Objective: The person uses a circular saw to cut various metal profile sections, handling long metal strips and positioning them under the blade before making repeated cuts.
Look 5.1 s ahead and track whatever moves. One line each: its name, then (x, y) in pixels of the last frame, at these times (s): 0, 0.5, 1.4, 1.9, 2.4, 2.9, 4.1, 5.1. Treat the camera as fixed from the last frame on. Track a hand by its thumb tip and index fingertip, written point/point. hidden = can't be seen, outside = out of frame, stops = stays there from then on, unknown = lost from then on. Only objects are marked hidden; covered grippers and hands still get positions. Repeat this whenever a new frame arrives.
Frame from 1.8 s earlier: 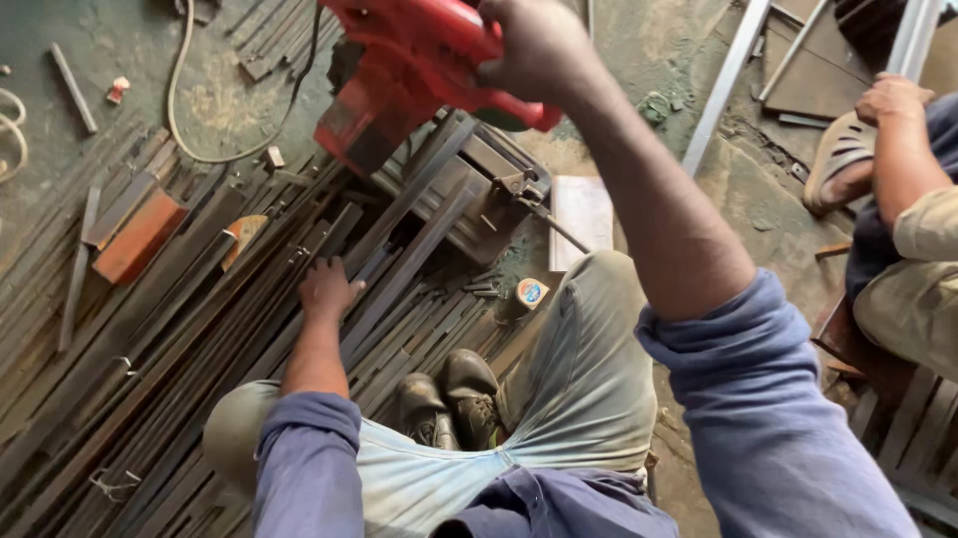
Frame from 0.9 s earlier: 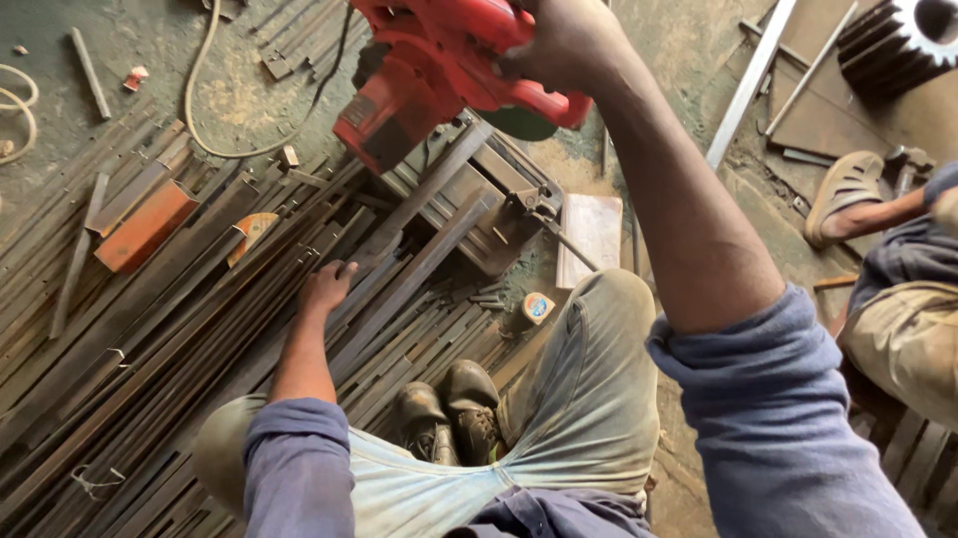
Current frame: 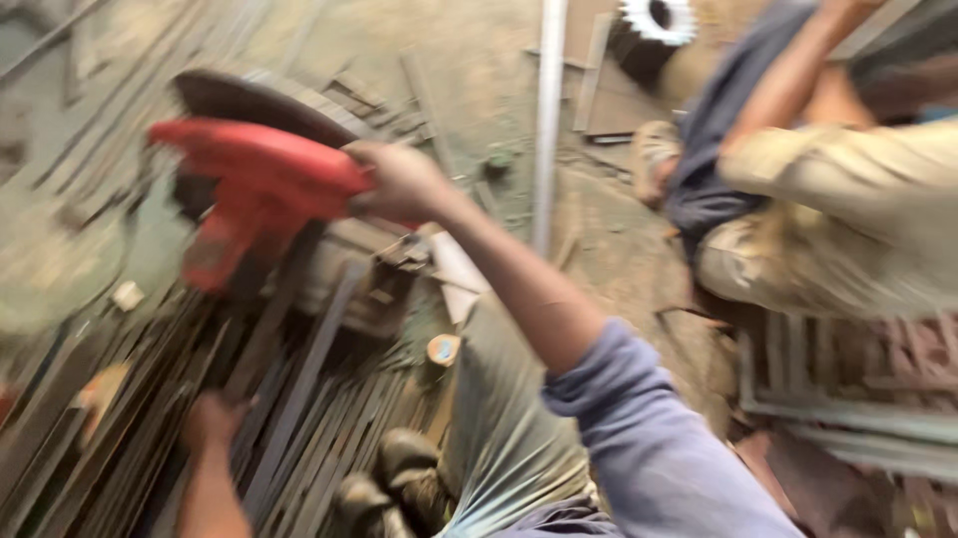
red circular chop saw: (269, 179) (273, 187) (270, 183) (256, 184) (241, 202) (242, 202) (238, 195) (235, 188)
left hand: (272, 392)/(230, 403) (298, 390)/(260, 412) (245, 409)/(228, 406) (250, 406)/(221, 390) (236, 403)/(223, 397) stops
right hand: (354, 210)/(342, 161) (349, 214)/(337, 175) (348, 210)/(335, 169) (344, 210)/(330, 164) (339, 196)/(321, 156) (336, 199)/(338, 183) (332, 198)/(335, 179) (334, 203)/(343, 184)

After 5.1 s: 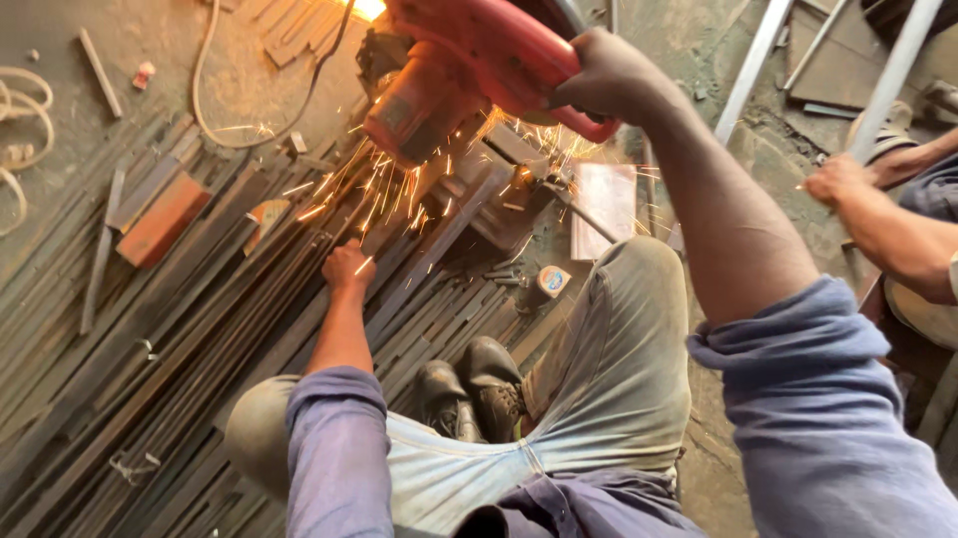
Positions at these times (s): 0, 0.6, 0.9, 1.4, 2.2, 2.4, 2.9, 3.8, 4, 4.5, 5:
red circular chop saw: (464, 57) (471, 52) (470, 54) (469, 50) (481, 53) (487, 55) (485, 56) (490, 59) (490, 61) (489, 25) outside
long dark metal strip: (374, 244) (371, 242) (373, 245) (378, 246) (372, 247) (374, 247) (373, 246) (375, 248) (375, 247) (374, 248) (308, 253)
left hand: (365, 263)/(356, 250) (361, 259)/(352, 250) (375, 263)/(353, 250) (384, 266)/(363, 252) (378, 266)/(361, 248) (377, 263)/(357, 254) (375, 265)/(360, 248) (382, 266)/(366, 247) (385, 268)/(367, 253) (382, 267)/(360, 248) (273, 240)/(251, 225)
right hand: (551, 106)/(563, 88) (550, 105)/(568, 84) (551, 107)/(567, 87) (569, 108)/(576, 85) (558, 113)/(570, 92) (558, 116)/(577, 93) (558, 121)/(574, 97) (559, 125)/(578, 101) (561, 125)/(577, 100) (459, 6)/outside (379, 274)/(355, 185)

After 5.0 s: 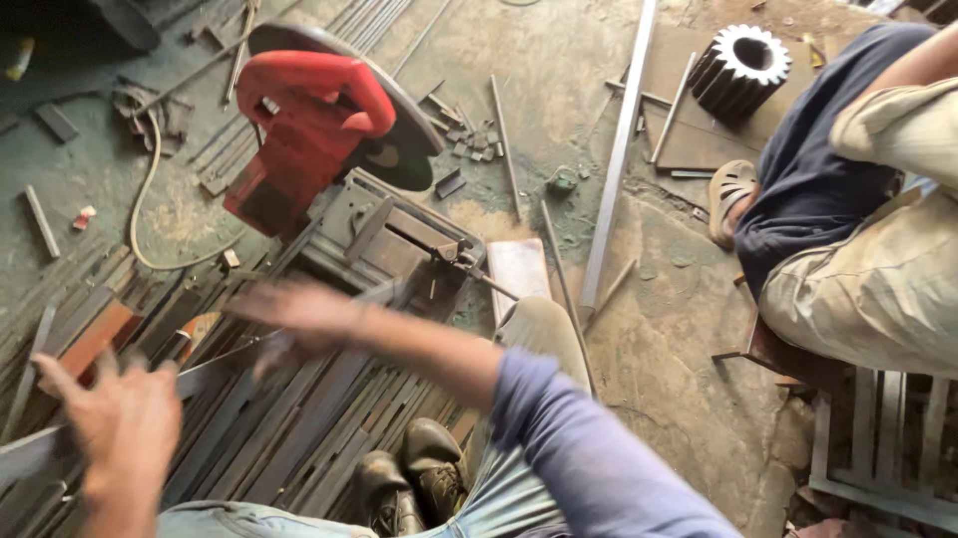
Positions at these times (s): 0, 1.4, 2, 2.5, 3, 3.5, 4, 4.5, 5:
red circular chop saw: (307, 131) (307, 131) (307, 131) (287, 164) (275, 185) (275, 183) (284, 173) stops
long dark metal strip: hidden (321, 357) (276, 381) (267, 389) (250, 413) (278, 369) stops
left hand: (159, 378)/(134, 370) (315, 384)/(298, 362) (292, 380)/(255, 381) (284, 391)/(249, 394) (265, 426)/(230, 429) (295, 383)/(255, 368) (289, 384)/(268, 363) (284, 377)/(267, 358) (283, 377)/(268, 357)
right hand: (268, 380)/(227, 304) (329, 363)/(337, 348) (340, 251)/(325, 190) unknown

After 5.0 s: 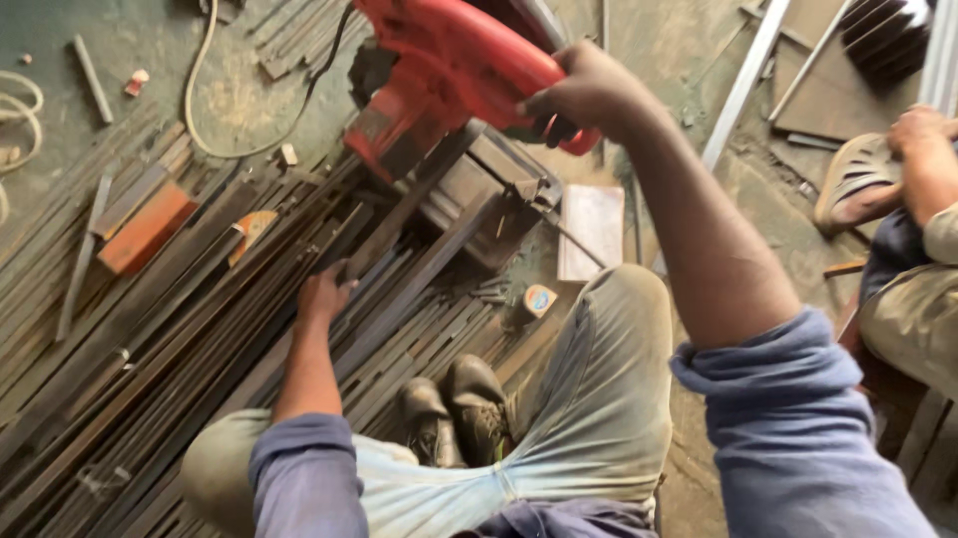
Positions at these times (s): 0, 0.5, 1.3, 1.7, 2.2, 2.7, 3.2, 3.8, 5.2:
red circular chop saw: (446, 72) (448, 66) (439, 91) (430, 94) (441, 95) (445, 96) (450, 91) (457, 70) (458, 62)
left hand: (355, 279)/(344, 254) (360, 287)/(345, 263) (359, 299)/(333, 294) (358, 294)/(333, 283) (355, 303)/(332, 271) (353, 307)/(328, 284) (351, 300)/(329, 282) (358, 286)/(340, 275) (375, 273)/(339, 269)
right hand: (526, 106)/(528, 93) (514, 116)/(519, 90) (492, 153)/(499, 116) (491, 158)/(495, 123) (501, 157)/(503, 126) (501, 153)/(507, 123) (504, 147)/(513, 109) (499, 93)/(510, 75) (491, 80)/(503, 62)

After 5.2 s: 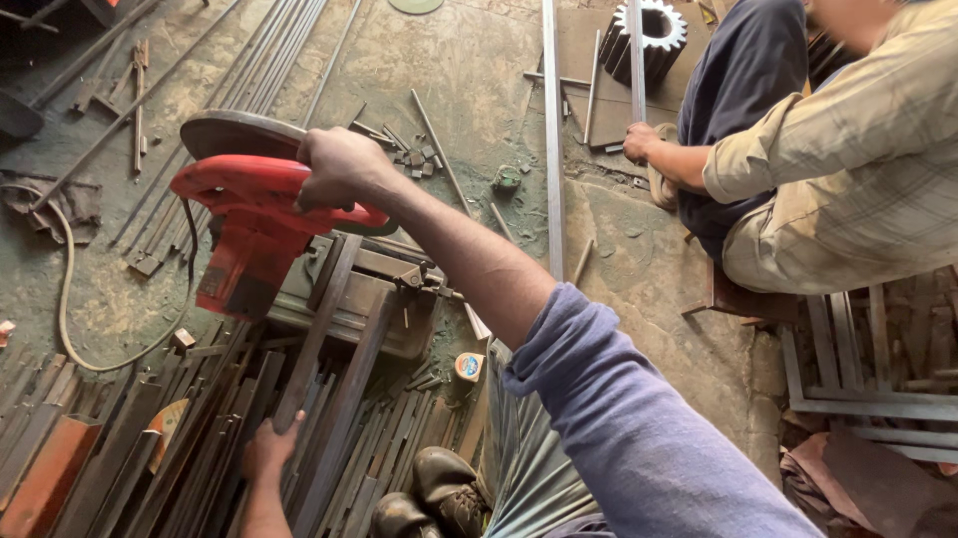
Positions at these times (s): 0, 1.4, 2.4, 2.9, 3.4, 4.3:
red circular chop saw: (269, 206) (285, 211) (290, 209) stops
right hand: (303, 209)/(309, 189) (361, 214)/(368, 203) (376, 219)/(376, 207) stops

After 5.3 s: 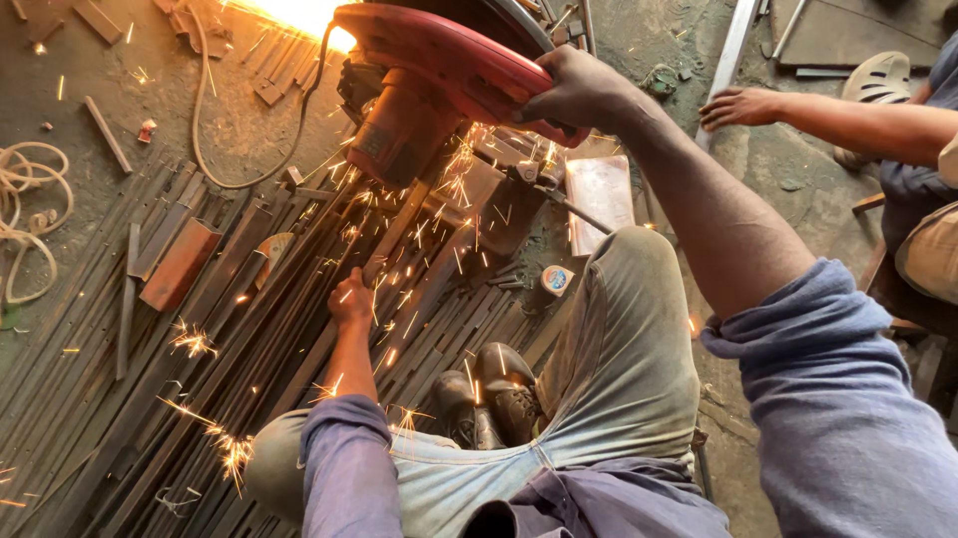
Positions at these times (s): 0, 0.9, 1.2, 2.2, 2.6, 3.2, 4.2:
red circular chop saw: (439, 79) (435, 78) (427, 85) (427, 78) (402, 76) (377, 75) (377, 75)
long dark metal strip: (373, 269) (373, 269) (375, 270) (380, 272) (382, 278) (385, 309) (385, 309)
left hand: (365, 284)/(359, 276) (368, 286)/(361, 279) (363, 285)/(364, 281) (383, 281)/(366, 275) (392, 293)/(361, 276) (384, 245)/(362, 241) (386, 349)/(369, 338)
right hand: (520, 120)/(528, 99) (519, 120)/(525, 100) (519, 123)/(523, 103) (498, 79)/(518, 63) unknown

